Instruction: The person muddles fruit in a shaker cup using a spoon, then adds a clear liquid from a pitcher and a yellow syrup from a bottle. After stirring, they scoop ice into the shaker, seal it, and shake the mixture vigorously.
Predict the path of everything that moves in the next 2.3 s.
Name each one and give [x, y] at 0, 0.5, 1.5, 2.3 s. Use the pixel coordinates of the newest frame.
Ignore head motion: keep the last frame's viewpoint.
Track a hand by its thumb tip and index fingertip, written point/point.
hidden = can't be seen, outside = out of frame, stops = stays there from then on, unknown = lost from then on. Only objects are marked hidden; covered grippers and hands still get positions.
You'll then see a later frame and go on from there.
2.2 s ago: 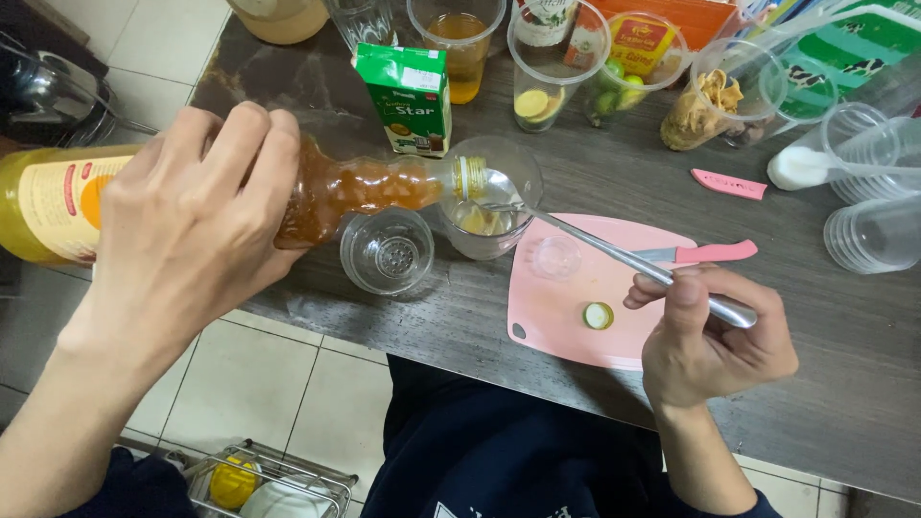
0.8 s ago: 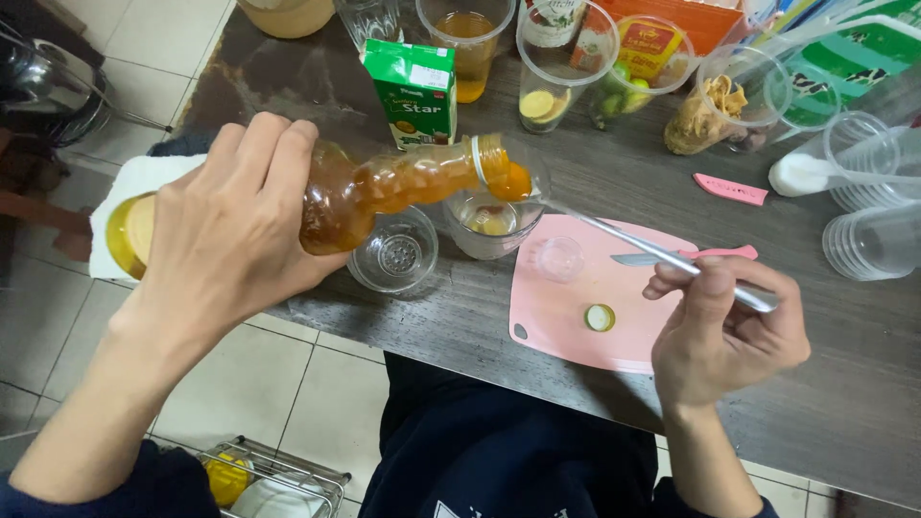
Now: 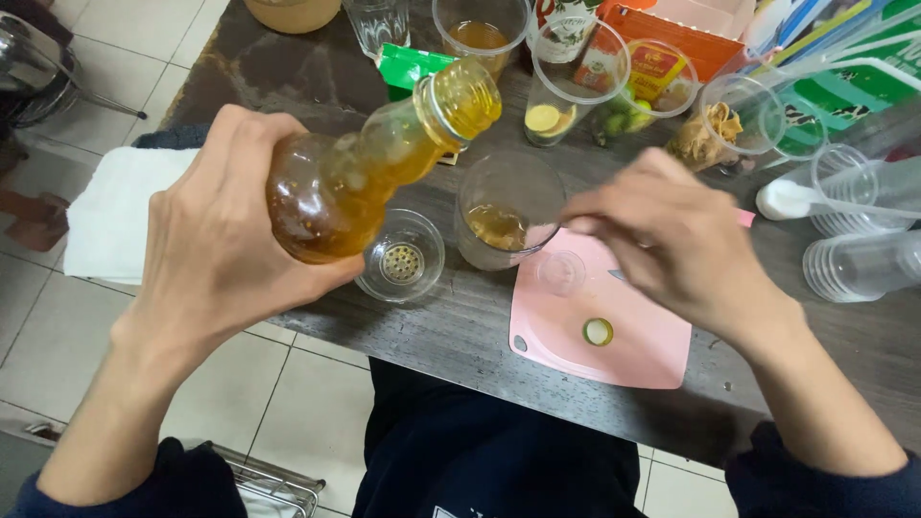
yellow syrup bottle: [324, 194] [296, 211] [462, 380] [469, 385]
green bottle cap: [597, 332] [597, 332] [631, 339] [625, 346]
long metal bar spoon: [554, 230] [519, 222] [523, 235] [523, 235]
left hand: [357, 240]/[295, 147] [328, 257]/[259, 167] [462, 440]/[444, 332] [471, 447]/[457, 350]
right hand: [574, 229]/[565, 223] [527, 204]/[527, 208] [622, 364]/[625, 310] [671, 382]/[637, 329]

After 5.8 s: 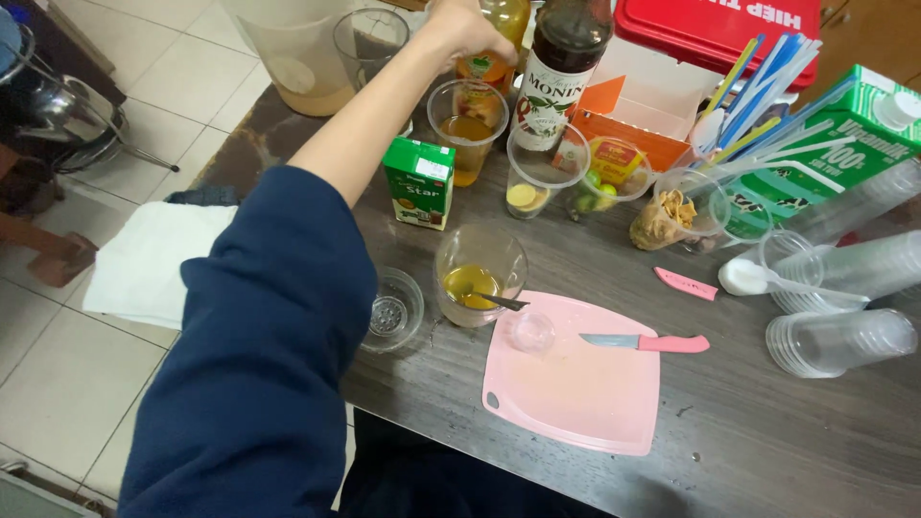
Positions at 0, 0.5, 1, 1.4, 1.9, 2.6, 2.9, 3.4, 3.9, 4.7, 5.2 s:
yellow syrup bottle: [492, 46] [497, 121] stops
long metal bar spoon: [497, 299] [497, 299] [503, 306] [526, 342] [523, 347] [523, 328] [514, 345] [526, 337] [525, 345] [524, 329] [518, 349]
clear shaker cup with measuring marks: [479, 275] [479, 275] [485, 286] [512, 338] [521, 337] [514, 332] stops
left hand: [525, 62]/[482, 11] [473, 108]/[445, 32] [511, 336]/[480, 232] [529, 373]/[512, 285] [531, 379]/[524, 286] [531, 373]/[517, 282] [527, 381]/[519, 282] [530, 374]/[515, 279] stops

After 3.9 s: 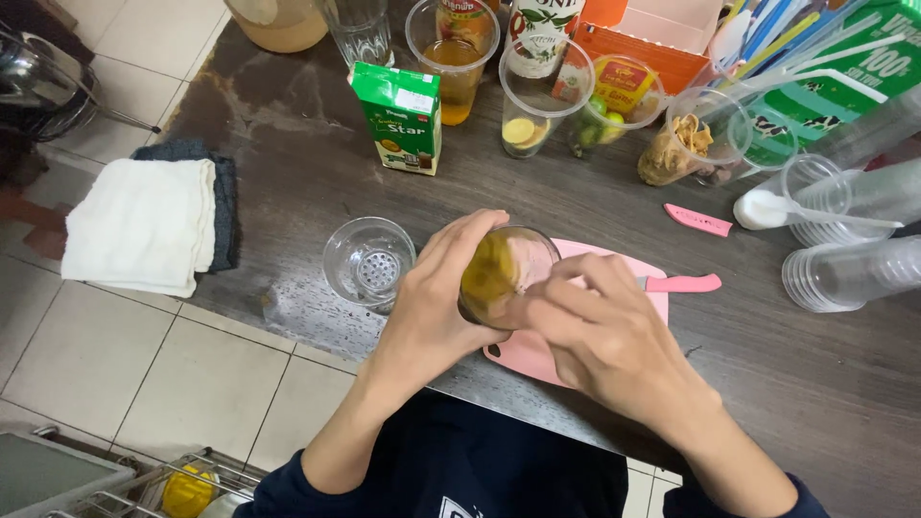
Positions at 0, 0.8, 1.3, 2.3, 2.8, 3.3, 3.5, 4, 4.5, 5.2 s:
long metal bar spoon: [515, 292] [513, 275] [508, 296] [511, 268] [499, 285] [633, 285] [691, 295] [683, 319] [592, 329] [623, 302]
right hand: [538, 299]/[514, 304] [544, 296]/[510, 296] [539, 297]/[515, 307] [542, 282]/[517, 295] [540, 289]/[527, 308] [710, 306]/[670, 290] [814, 336]/[744, 298] [792, 363]/[730, 332] [687, 347]/[646, 352] [674, 331]/[660, 327]

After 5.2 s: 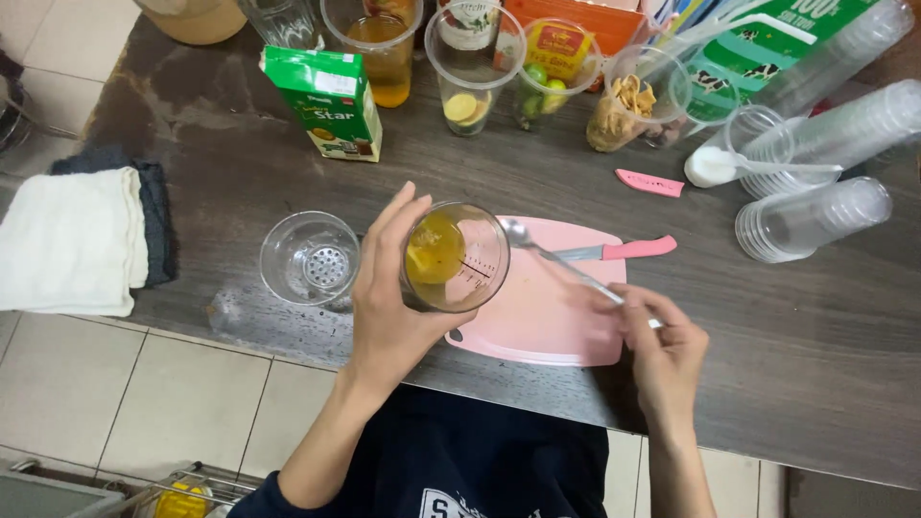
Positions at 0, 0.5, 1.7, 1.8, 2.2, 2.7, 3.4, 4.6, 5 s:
long metal bar spoon: [580, 273] [565, 285] [537, 275] [537, 275] [537, 275] [537, 275] [537, 275] [537, 275] hidden
clear shaker cup with measuring marks: [452, 256] [461, 272] hidden hidden hidden hidden outside outside outside
right hand: [630, 297]/[618, 295] [606, 320]/[603, 312] [894, 373]/[815, 367] outside/[851, 366] outside outside outside outside outside

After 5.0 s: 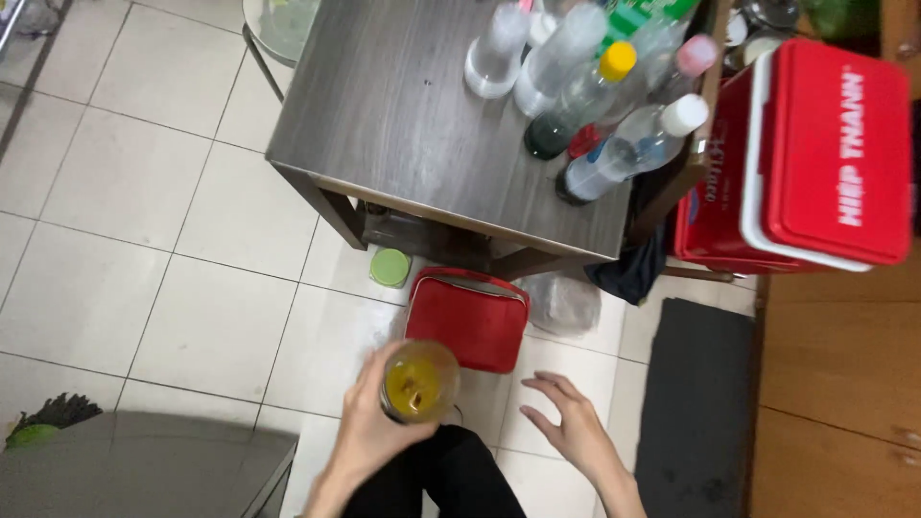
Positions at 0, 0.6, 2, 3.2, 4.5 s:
clear shaker cup with measuring marks: [419, 383] [387, 354] [386, 366] [399, 374] [394, 379]
small red cooler's hinged lid: [466, 322] [467, 325] [486, 285] stops
clear plastic tray: hidden hidden [466, 323] [590, 298] [565, 312]
small metal bowl: hidden hidden [470, 319] [586, 299] [445, 316]
left hand: [434, 421]/[404, 340] [406, 369]/[376, 336] [403, 381]/[378, 347] [408, 382]/[399, 353] [407, 392]/[386, 359]
right hand: [521, 409]/[519, 384] [454, 367]/[446, 327] [508, 335]/[502, 334] [589, 309]/[601, 319] [457, 320]/[458, 314]

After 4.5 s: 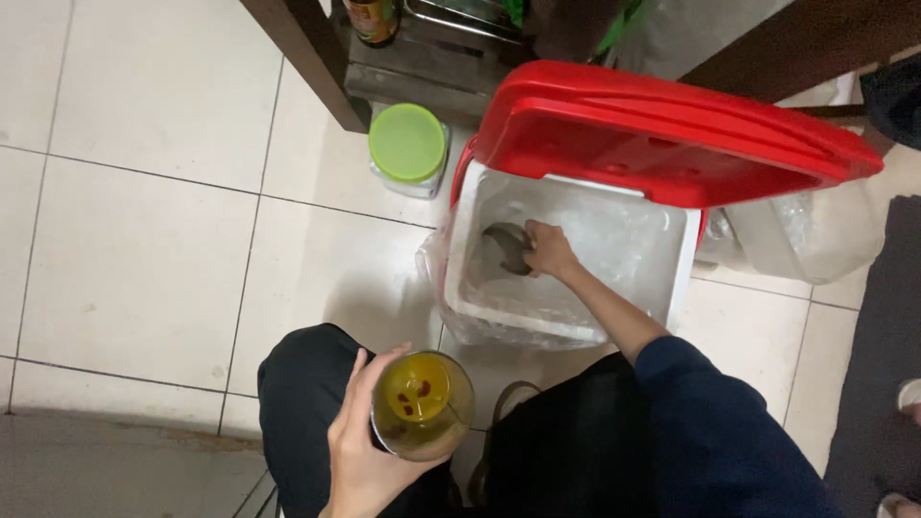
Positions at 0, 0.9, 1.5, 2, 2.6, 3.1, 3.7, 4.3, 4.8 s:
clear shaker cup with measuring marks: [422, 403] [498, 273] [577, 274] [507, 309] [379, 347] [334, 366] [347, 393] [340, 402] [337, 416]
small red cooler's hinged lid: [662, 132] [662, 132] [662, 132] [662, 132] [662, 132] [662, 132] [662, 132] [623, 245] [574, 283]
clear plastic tray: [806, 223] [806, 223] [806, 223] [806, 223] [798, 210] [784, 339] [536, 255] [560, 294] hidden
small metal bowl: [509, 248] [619, 236] [664, 278] [833, 269] [798, 217] [783, 328] [533, 256] [551, 298] hidden
left hand: [456, 434]/[398, 355] [500, 316]/[480, 235] [583, 309]/[560, 232] [531, 344]/[482, 271] [432, 366]/[349, 305] [393, 379]/[299, 323] [407, 410]/[306, 348] [409, 416]/[301, 354] [414, 447]/[283, 357]
right hand: [532, 253]/[534, 243] [651, 254]/[660, 245] [678, 314]/[705, 348] [789, 299]/[812, 304] [782, 283]/[790, 285] [866, 424]/[842, 402] [585, 287]/[592, 295] [734, 286]/[754, 268] [610, 367]/[611, 321]

